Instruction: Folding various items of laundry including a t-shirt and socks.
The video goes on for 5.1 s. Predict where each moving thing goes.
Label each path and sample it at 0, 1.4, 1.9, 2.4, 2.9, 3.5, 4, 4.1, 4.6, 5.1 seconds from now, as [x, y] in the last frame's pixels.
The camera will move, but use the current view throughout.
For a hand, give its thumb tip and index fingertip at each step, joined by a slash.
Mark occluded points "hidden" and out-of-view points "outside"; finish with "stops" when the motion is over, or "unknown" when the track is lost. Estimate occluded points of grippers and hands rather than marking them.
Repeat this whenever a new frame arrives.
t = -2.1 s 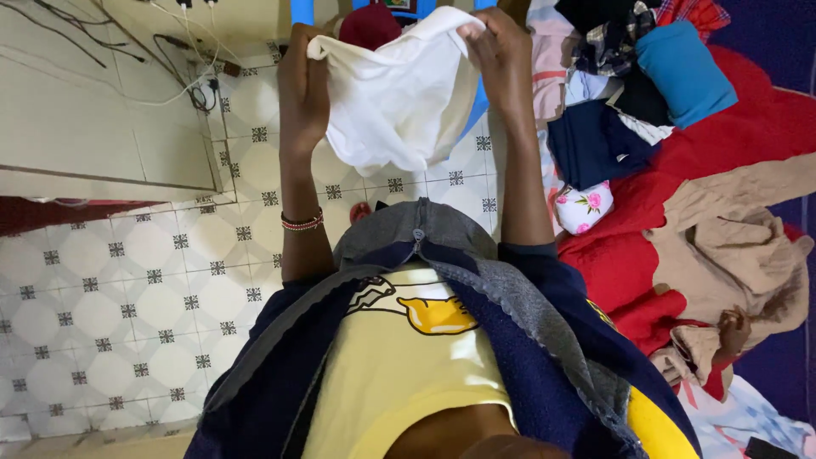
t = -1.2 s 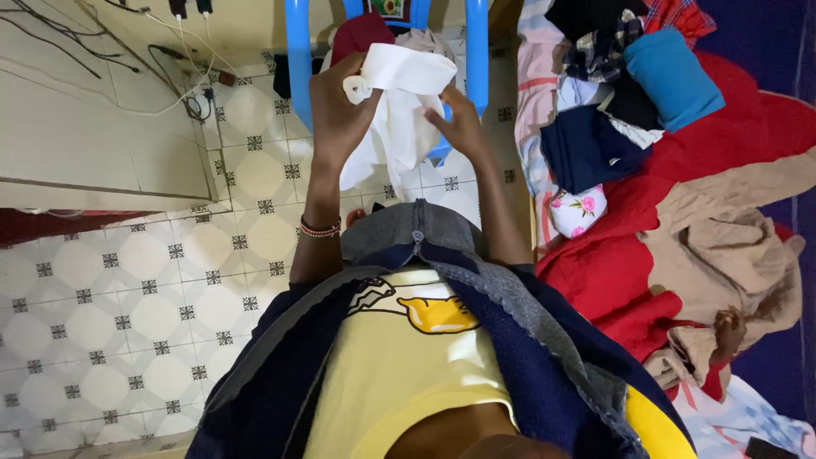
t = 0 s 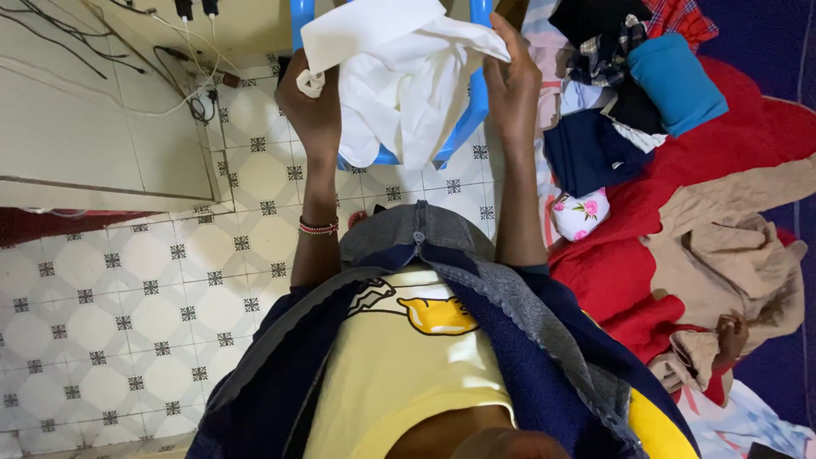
white collared shirt: [402, 77] [391, 45] [409, 81] [404, 99] [403, 106] [417, 99] [420, 87] [417, 87] [406, 90] [410, 105]
left hand: [335, 60]/[331, 52] [394, 78]/[409, 90] [379, 84]/[388, 69] [380, 82]/[386, 66] [392, 80]/[394, 58] [401, 65]/[410, 54] [391, 70]/[405, 57] [390, 68]/[404, 56] [384, 84]/[404, 77] [352, 52]/[388, 46]
right hand: [484, 55]/[490, 18] [407, 88]/[412, 74] [433, 92]/[431, 79] [498, 45]/[498, 33] [431, 96]/[443, 97] [442, 55]/[451, 57] [491, 50]/[475, 38] [513, 50]/[506, 36] [413, 152]/[425, 102] [417, 136]/[433, 96]

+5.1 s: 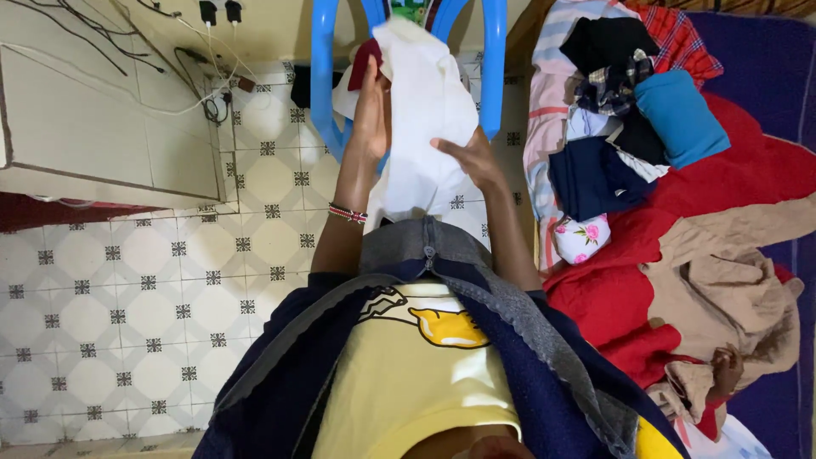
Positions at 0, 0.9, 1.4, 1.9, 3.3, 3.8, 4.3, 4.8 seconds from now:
white collared shirt: [425, 115] [459, 139] [456, 128] [466, 91] [454, 106] [464, 95] [474, 99] [469, 91]
left hand: [373, 61]/[407, 57] [447, 168]/[456, 87] [452, 127]/[428, 77] [432, 120]/[423, 118] [468, 148]/[459, 126] [446, 178]/[442, 166] [443, 178]/[430, 142] [481, 144]/[419, 90]
right hand: [430, 145]/[447, 108] [494, 115]/[490, 103] [481, 86]/[471, 88] [505, 68]/[495, 56] [477, 77]/[466, 66] [493, 66]/[481, 50] [516, 48]/[500, 31] [500, 64]/[480, 46]

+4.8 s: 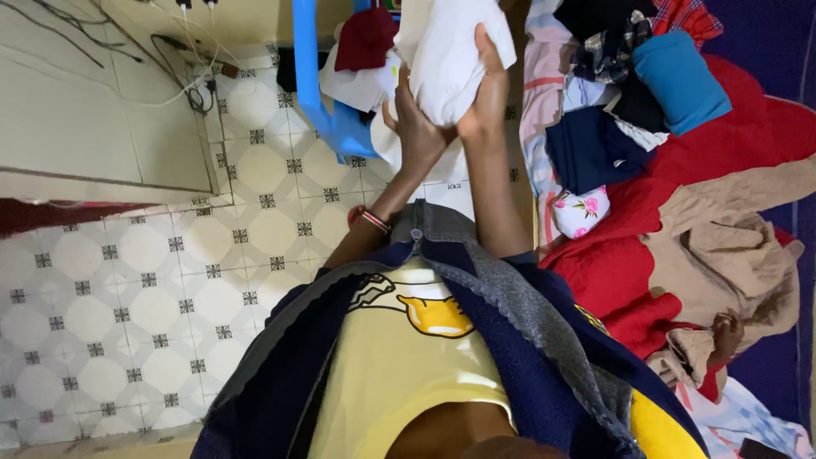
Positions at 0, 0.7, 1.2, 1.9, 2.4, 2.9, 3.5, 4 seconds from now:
white collared shirt: [453, 66] [468, 73] [419, 86] [391, 60] [407, 90] [439, 122] [424, 115] [429, 122]
left hand: [469, 123]/[402, 69] [398, 113]/[381, 97] [356, 104]/[374, 82] [395, 87]/[421, 56] [404, 85]/[426, 59] [434, 128]/[435, 72] [432, 111]/[417, 56] [416, 126]/[423, 67]
right hand: [482, 36]/[461, 17] [532, 49]/[508, 25] [493, 86]/[476, 70] [460, 86]/[447, 61] [418, 137]/[418, 112] [484, 84]/[461, 96] [447, 104]/[445, 90] [474, 87]/[465, 102]

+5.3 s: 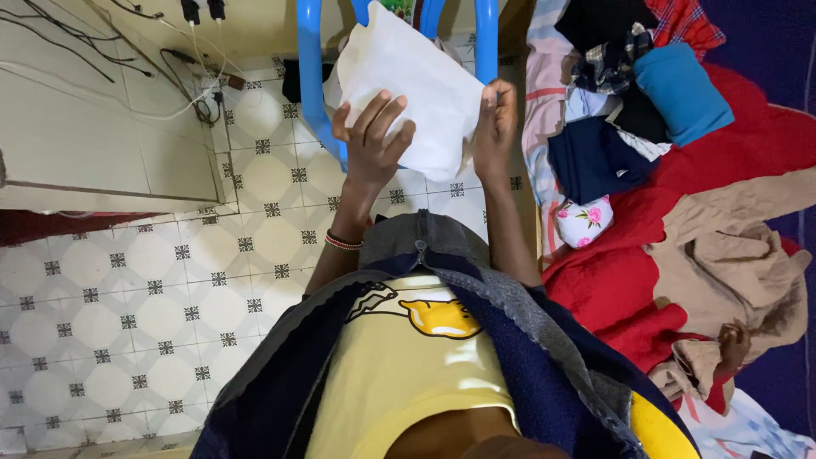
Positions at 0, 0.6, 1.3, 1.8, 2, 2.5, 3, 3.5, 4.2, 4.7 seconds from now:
white collared shirt: [414, 92] [428, 116] [428, 106] [421, 108] [412, 95] [411, 94] [418, 136] [430, 155] [413, 124] [399, 122]
left hand: [405, 117]/[412, 125] [397, 108]/[398, 109] [423, 130]/[412, 94] [416, 114]/[406, 90] [408, 102]/[394, 81] [398, 98]/[381, 76] [416, 153]/[453, 111] [407, 164]/[412, 130] [399, 109]/[408, 79] [385, 118]/[407, 102]
right hand: [487, 92]/[480, 97] [453, 115]/[443, 111] [472, 103]/[450, 113] [470, 96]/[462, 87] [464, 104]/[488, 68] [412, 168]/[421, 121] [434, 158]/[422, 135] [503, 110]/[433, 111] [461, 94]/[472, 56] [419, 106]/[462, 44]

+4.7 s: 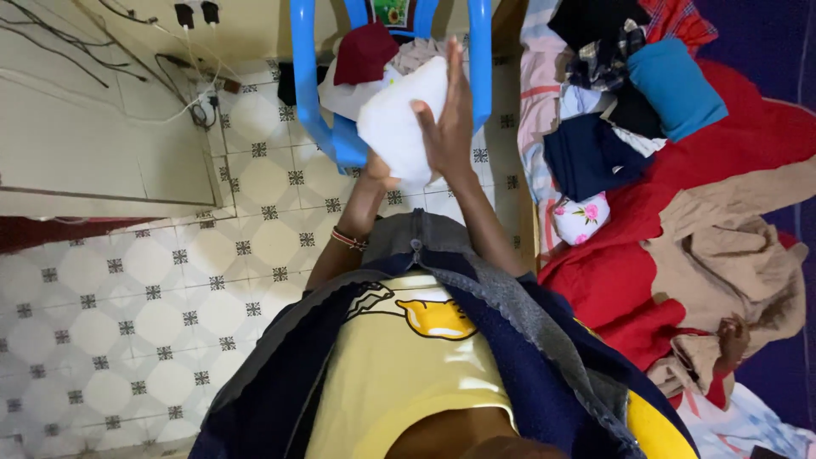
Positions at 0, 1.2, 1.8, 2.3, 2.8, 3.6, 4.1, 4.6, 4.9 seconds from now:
white collared shirt: [403, 121] [430, 136] [435, 114] [427, 148] [440, 113] [423, 114] [428, 108] [427, 128] [431, 110]
left hand: [389, 117]/[411, 101] [411, 119]/[436, 117] [401, 102]/[403, 99] [431, 121]/[423, 117] [448, 174]/[395, 81] [427, 151]/[409, 100] [420, 143]/[411, 84] [440, 170]/[424, 99] [442, 175]/[397, 83]
right hand: [424, 105]/[467, 43] [456, 119]/[456, 88] [459, 97]/[448, 86] [458, 117]/[439, 118] [473, 94]/[447, 85] [461, 103]/[446, 72] [457, 102]/[446, 96] [445, 118]/[433, 112] [473, 105]/[425, 91]

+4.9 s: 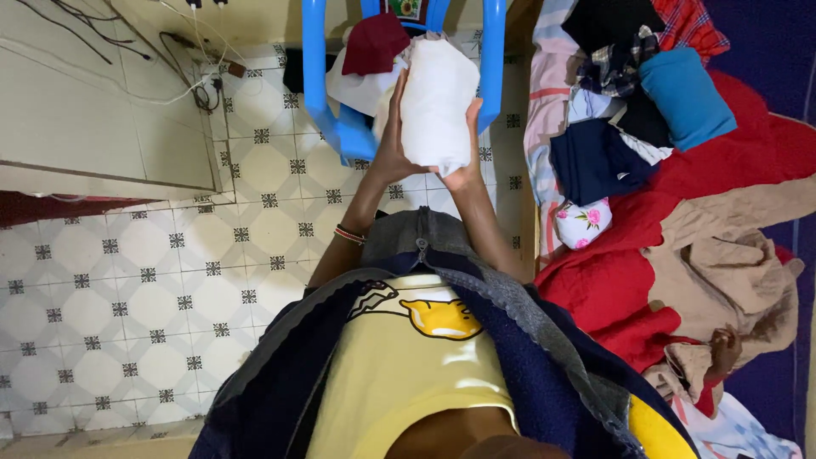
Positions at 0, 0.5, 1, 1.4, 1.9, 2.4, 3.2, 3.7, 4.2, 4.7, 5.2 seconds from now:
white collared shirt: [436, 105] [423, 112] [424, 110] [436, 114] [397, 89] [424, 91] [424, 97] [411, 91] [416, 109] [437, 118] [444, 130]
left hand: [444, 171]/[402, 75] [459, 183]/[423, 78] [473, 186]/[450, 90] [381, 122]/[387, 69] [457, 148]/[447, 89] [468, 158]/[457, 100] [390, 113]/[391, 108] [378, 111]/[356, 81] [396, 86]/[387, 75] [392, 90]/[422, 86] [444, 117]/[436, 106]
right hand: [479, 101]/[431, 85] [468, 103]/[455, 92] [463, 114]/[443, 105] [484, 107]/[446, 89] [456, 114]/[440, 102] [477, 130]/[457, 114] [496, 128]/[452, 100] [439, 123]/[428, 110] [433, 130]/[446, 112] [453, 115]/[423, 101] [464, 114]/[436, 97]

